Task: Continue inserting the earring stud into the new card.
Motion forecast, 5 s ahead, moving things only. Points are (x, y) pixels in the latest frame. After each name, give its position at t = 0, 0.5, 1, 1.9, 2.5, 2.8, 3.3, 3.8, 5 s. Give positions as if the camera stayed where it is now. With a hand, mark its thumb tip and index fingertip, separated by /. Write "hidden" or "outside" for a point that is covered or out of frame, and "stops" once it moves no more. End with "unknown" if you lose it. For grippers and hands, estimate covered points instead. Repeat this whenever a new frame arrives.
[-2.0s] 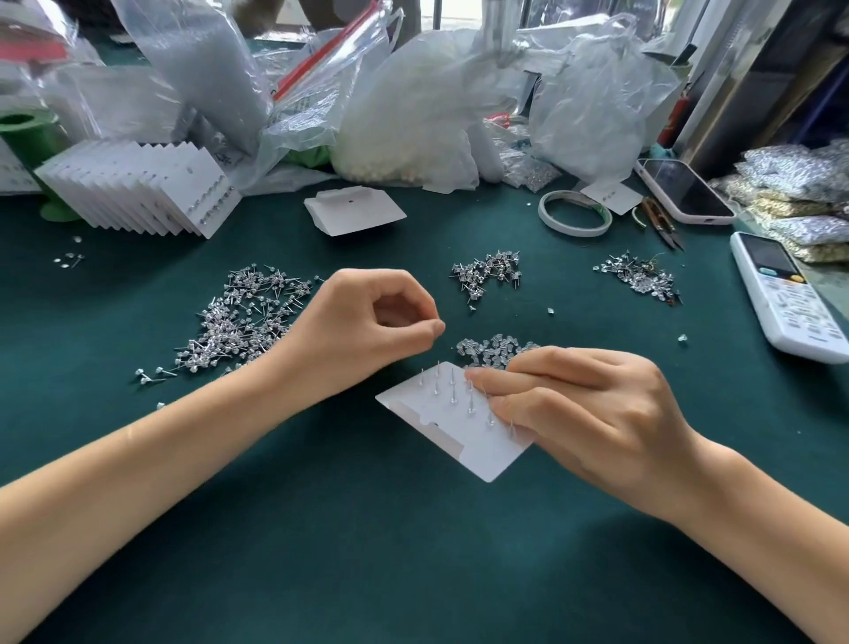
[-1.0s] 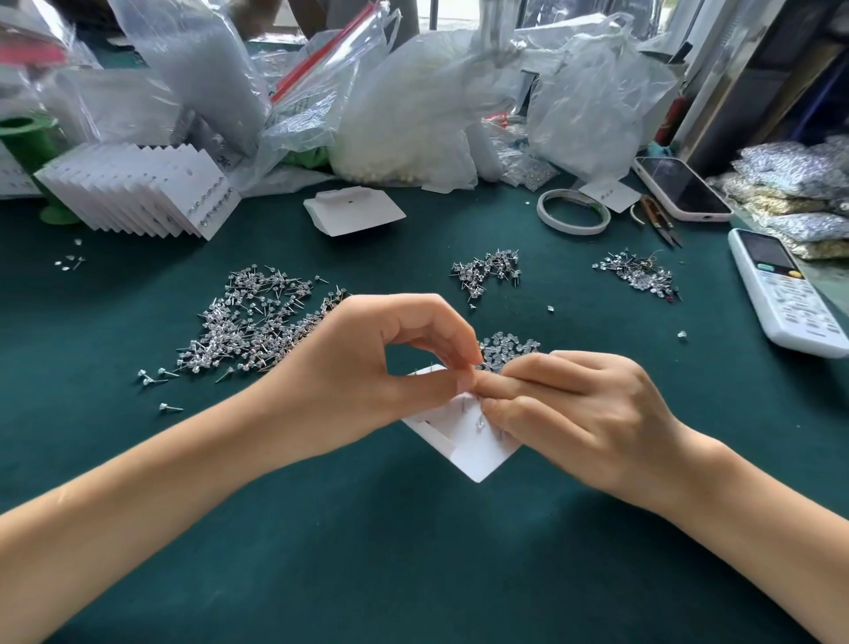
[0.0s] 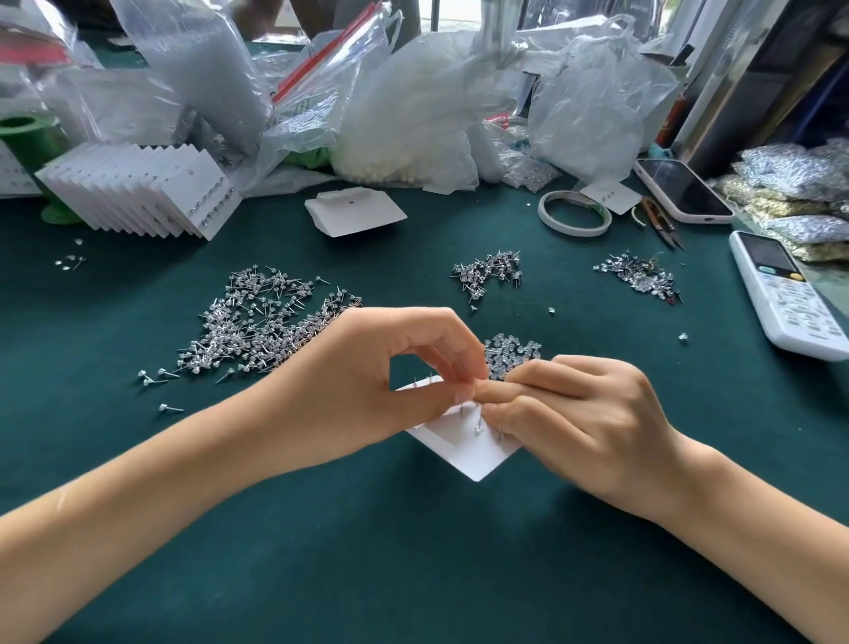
white earring display card with studs: (463, 430) (463, 431) (463, 435) (466, 431) (469, 435) (486, 312) (413, 301) (417, 316) (422, 322)
small silver earring stud: hidden hidden hidden hidden hidden hidden hidden (470, 300) (494, 309)
left hand: (470, 394)/(483, 380) (475, 396)/(483, 378) (472, 401)/(483, 386) (474, 397)/(482, 381) (474, 402)/(487, 390) (478, 353)/(467, 246) (420, 343)/(396, 260) (418, 358)/(396, 279) (429, 361)/(412, 270)
right hand: (495, 379)/(506, 410) (496, 378)/(512, 414) (496, 382)/(508, 411) (494, 381)/(509, 409) (497, 379)/(502, 404) (483, 345)/(493, 324) (495, 280)/(502, 282) (464, 292)/(480, 295) (499, 302)/(498, 301)

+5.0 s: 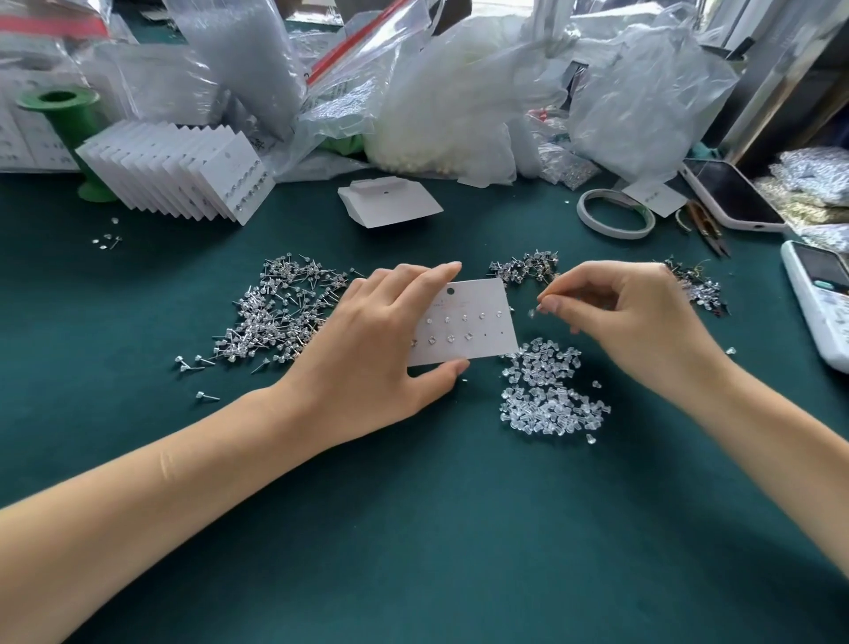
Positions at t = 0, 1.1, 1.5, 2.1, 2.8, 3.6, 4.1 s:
small silver earring stud: (533, 312) (504, 328) (500, 323) (513, 312) (513, 318) (505, 314) hidden
left hand: (466, 362)/(452, 268) (490, 372)/(469, 267) (486, 371)/(471, 267) (472, 358)/(452, 257) (478, 364)/(463, 260) (478, 362)/(463, 261) (482, 370)/(474, 266)
right hand: (539, 305)/(539, 304) (506, 333)/(505, 335) (500, 328)/(501, 325) (513, 320)/(513, 318) (524, 330)/(530, 329) (516, 332)/(512, 321) (506, 321)/(501, 322)

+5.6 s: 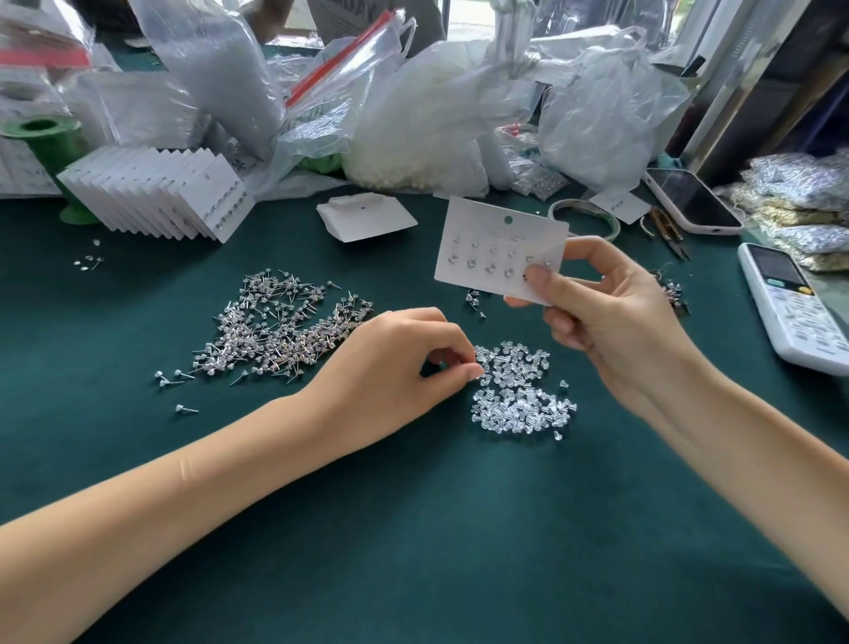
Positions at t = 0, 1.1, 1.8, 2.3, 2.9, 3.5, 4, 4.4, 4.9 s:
white earring display card with studs: (500, 251) (411, 389) (419, 410) (424, 417) (424, 419) (422, 414) (419, 423) (446, 314) (466, 295)
left hand: (480, 369)/(474, 369) (443, 337)/(446, 346) (457, 367)/(456, 380) (453, 381)/(460, 386) (456, 392)/(461, 396) (456, 379)/(458, 386) (449, 392)/(454, 400) (437, 289)/(461, 297) (409, 285)/(437, 313)
right hand: (524, 268)/(542, 254) (477, 360)/(469, 370) (466, 372)/(458, 381) (467, 378)/(457, 381) (468, 381)/(458, 389) (467, 373)/(457, 381) (475, 378)/(455, 392) (473, 330)/(493, 308) (500, 310)/(503, 296)

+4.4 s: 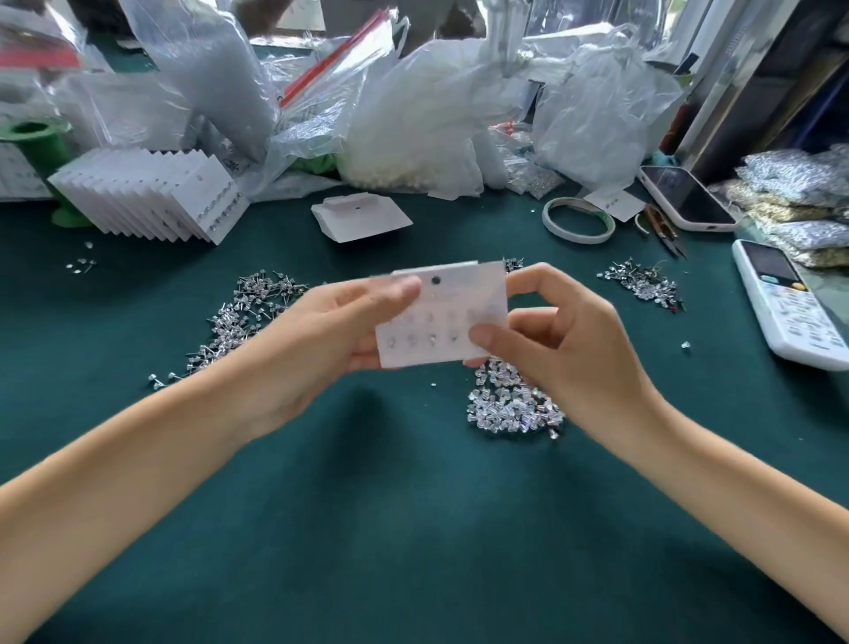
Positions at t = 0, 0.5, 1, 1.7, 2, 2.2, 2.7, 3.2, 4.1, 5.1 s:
white earring display card with studs: (440, 313) (461, 294) (495, 252) (502, 242) (410, 398) (424, 408) (426, 418) (428, 418) (426, 423) (422, 417)
left hand: (432, 288)/(456, 297) (404, 285)/(433, 313) (464, 358)/(474, 352) (445, 311)/(444, 315) (437, 310)/(434, 320) (465, 363)/(459, 371) (472, 372)/(467, 381) (472, 378)/(469, 385) (469, 384)/(469, 395) (466, 378)/(466, 387)
right hand: (468, 329)/(488, 307) (495, 310)/(498, 295) (529, 269)/(535, 258) (526, 268)/(559, 246) (476, 368)/(465, 379) (471, 370)/(459, 382) (479, 370)/(456, 387) (470, 370)/(456, 388) (471, 379)/(454, 393) (468, 376)/(449, 388)

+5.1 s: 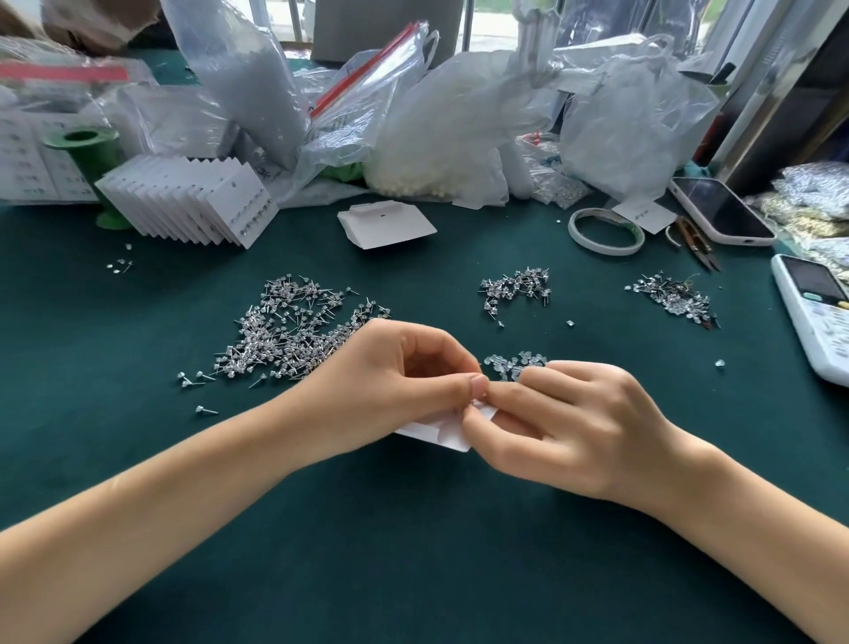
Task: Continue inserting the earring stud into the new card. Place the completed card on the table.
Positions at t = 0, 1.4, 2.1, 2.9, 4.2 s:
white earring display card with studs: (443, 426) (437, 430) (479, 305) (267, 195) (234, 179)
left hand: (489, 388)/(488, 398) (481, 409)/(487, 412) (424, 310)/(433, 311) (253, 203)/(250, 203) (233, 203)/(238, 201)
right hand: (490, 387)/(472, 398) (487, 398)/(485, 407) (520, 315)/(529, 306) (287, 204)/(292, 190) (398, 171)/(396, 187)

